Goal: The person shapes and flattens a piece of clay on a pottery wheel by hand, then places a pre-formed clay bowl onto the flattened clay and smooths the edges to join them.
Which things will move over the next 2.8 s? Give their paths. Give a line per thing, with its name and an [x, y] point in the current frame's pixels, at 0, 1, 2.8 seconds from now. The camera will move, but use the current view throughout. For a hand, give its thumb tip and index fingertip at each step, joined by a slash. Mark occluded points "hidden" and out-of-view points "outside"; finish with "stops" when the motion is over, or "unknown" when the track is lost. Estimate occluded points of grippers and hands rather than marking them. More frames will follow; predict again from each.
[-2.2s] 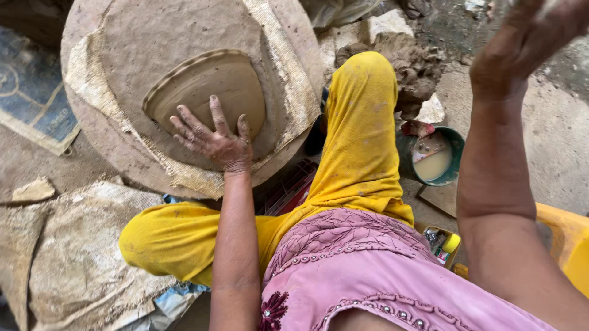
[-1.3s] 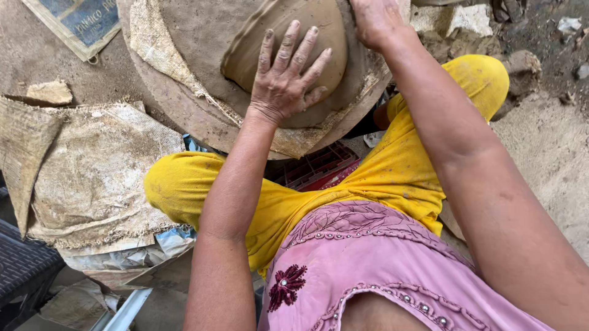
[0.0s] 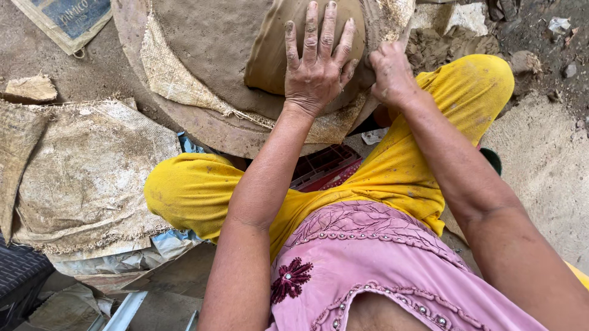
round pottery wheel: [260, 32] [274, 22] [263, 38]
flat clay slab: [212, 37] [232, 24] [232, 58]
clay half bowl with crimped rim: [304, 41] [328, 22] [332, 27]
frayed woven sack cloth under clay: [258, 64] [284, 54] [271, 72]
left hand: [353, 55]/[349, 23] [368, 43]/outside [351, 5]/[340, 7]
right hand: [385, 78]/[374, 69] [547, 69]/[566, 65] [337, 98]/[341, 71]

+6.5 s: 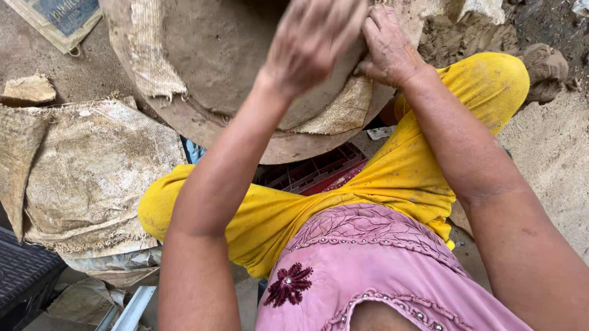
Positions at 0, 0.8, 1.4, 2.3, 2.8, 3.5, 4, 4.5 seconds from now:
round pottery wheel: [262, 32] [260, 39] [261, 38] [273, 35] [264, 45] [248, 37] [246, 35] [243, 34]
flat clay slab: [235, 55] [248, 62] [250, 61] [281, 59] [299, 64] [301, 54] [306, 47] [304, 44]
clay half bowl with crimped rim: hidden hidden [198, 7] [209, 9] [209, 9] [199, 14] [192, 20] [193, 28]
frayed woven sack cloth under clay: [253, 55] [262, 62] [269, 57] [283, 54] [267, 56] [249, 51] [242, 49] [239, 52]
left hand: [338, 51]/[355, 27] [338, 80]/[327, 38] [342, 73]/[321, 26] [200, 121]/[155, 94] [277, 105]/[274, 72] [308, 87]/[308, 48] [313, 72]/[307, 32] [315, 59]/[305, 22]
right hand: [370, 60]/[363, 18] [370, 59]/[360, 39] [349, 131]/[339, 125] unknown

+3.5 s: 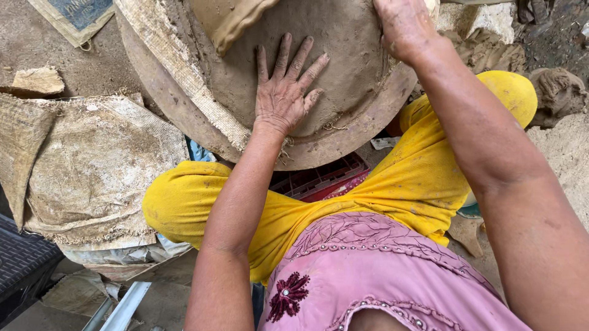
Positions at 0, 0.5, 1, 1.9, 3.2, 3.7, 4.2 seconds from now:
round pottery wheel: [271, 41] [269, 39] [266, 38] [266, 36] [281, 41] [285, 59] [262, 50]
flat clay slab: [322, 60] [327, 54] [325, 50] [331, 43] [340, 46] [347, 49] [340, 29]
clay half bowl with crimped rim: [225, 17] [218, 22] [217, 29] [216, 36] [262, 58] [260, 73] [257, 70]
frayed woven sack cloth under clay: [271, 55] [264, 52] [260, 55] [262, 59] [280, 65] [278, 78] [260, 73]
left hand: [327, 92]/[329, 54] [331, 78]/[329, 39] [334, 65]/[329, 29] [353, 72]/[353, 32] [257, 20]/outside [297, 97]/[267, 48] [337, 168]/[342, 132]
right hand: [397, 31]/[382, 15] [390, 51]/[380, 41] [384, 71]/[375, 62] [400, 55]/[391, 47] [569, 114]/outside unknown

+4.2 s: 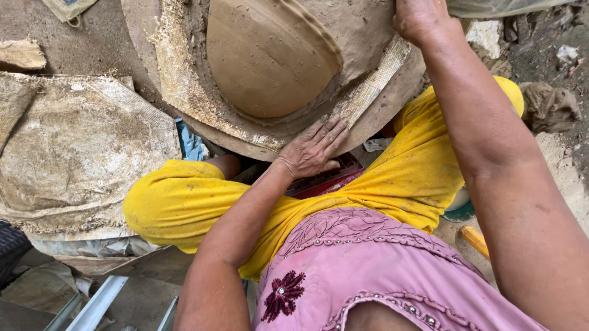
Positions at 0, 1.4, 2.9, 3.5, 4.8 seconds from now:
round pottery wheel: [276, 37] [274, 45] [274, 41] [273, 45] [277, 52]
flat clay slab: [354, 23] [346, 36] outside [328, 12] hidden
clay half bowl with crimped rim: [269, 57] [265, 62] [280, 76] [278, 63] [283, 66]
frayed woven sack cloth under clay: [271, 60] [274, 71] [285, 62] [281, 63] [285, 77]
left hand: [339, 161]/[348, 125] [343, 152]/[367, 128] [175, 74]/[127, 68] [167, 83]/[134, 66] [163, 85]/[138, 79]
right hand: [407, 29]/[399, 8] [354, 90]/[354, 85] unknown

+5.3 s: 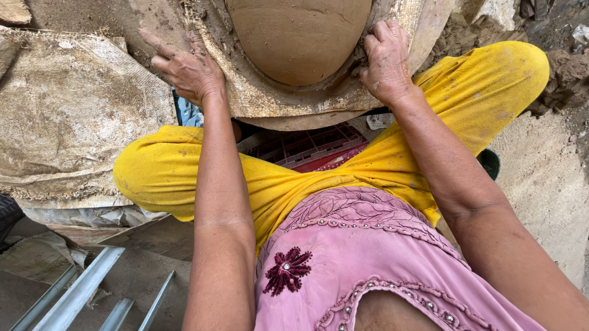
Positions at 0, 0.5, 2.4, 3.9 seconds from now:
round pottery wheel: [293, 18] [289, 24] outside [276, 10]
flat clay slab: hidden hidden outside [281, 27]
clay half bowl with crimped rim: [299, 32] [300, 33] outside outside
frayed woven sack cloth under clay: [299, 46] [298, 46] [314, 20] [276, 30]
left hand: [190, 46]/[139, 39] [208, 67]/[169, 53] [271, 88]/[242, 63] [203, 79]/[179, 74]
right hand: [365, 70]/[367, 49] [367, 71]/[371, 52] [571, 39]/outside [405, 1]/outside

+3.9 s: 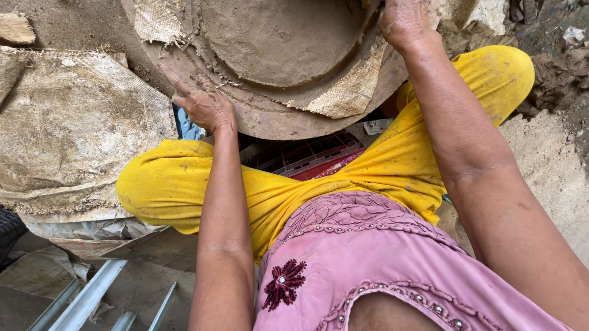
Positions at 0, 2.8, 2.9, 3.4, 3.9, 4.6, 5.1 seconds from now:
round pottery wheel: [271, 23] [281, 20] [281, 21] [283, 24] [286, 30] [285, 23] [282, 25]
flat clay slab: [276, 39] [295, 35] [295, 36] [298, 38] [296, 42] [300, 37] [298, 33]
frayed woven sack cloth under clay: [271, 41] [286, 33] [286, 34] [288, 36] [289, 43] [295, 35] [288, 41]
left hand: [202, 90]/[179, 86] [195, 61]/[160, 63] [198, 61]/[164, 65] [195, 66]/[158, 62] [197, 61]/[157, 60] [204, 71]/[165, 69] [222, 83]/[180, 87]

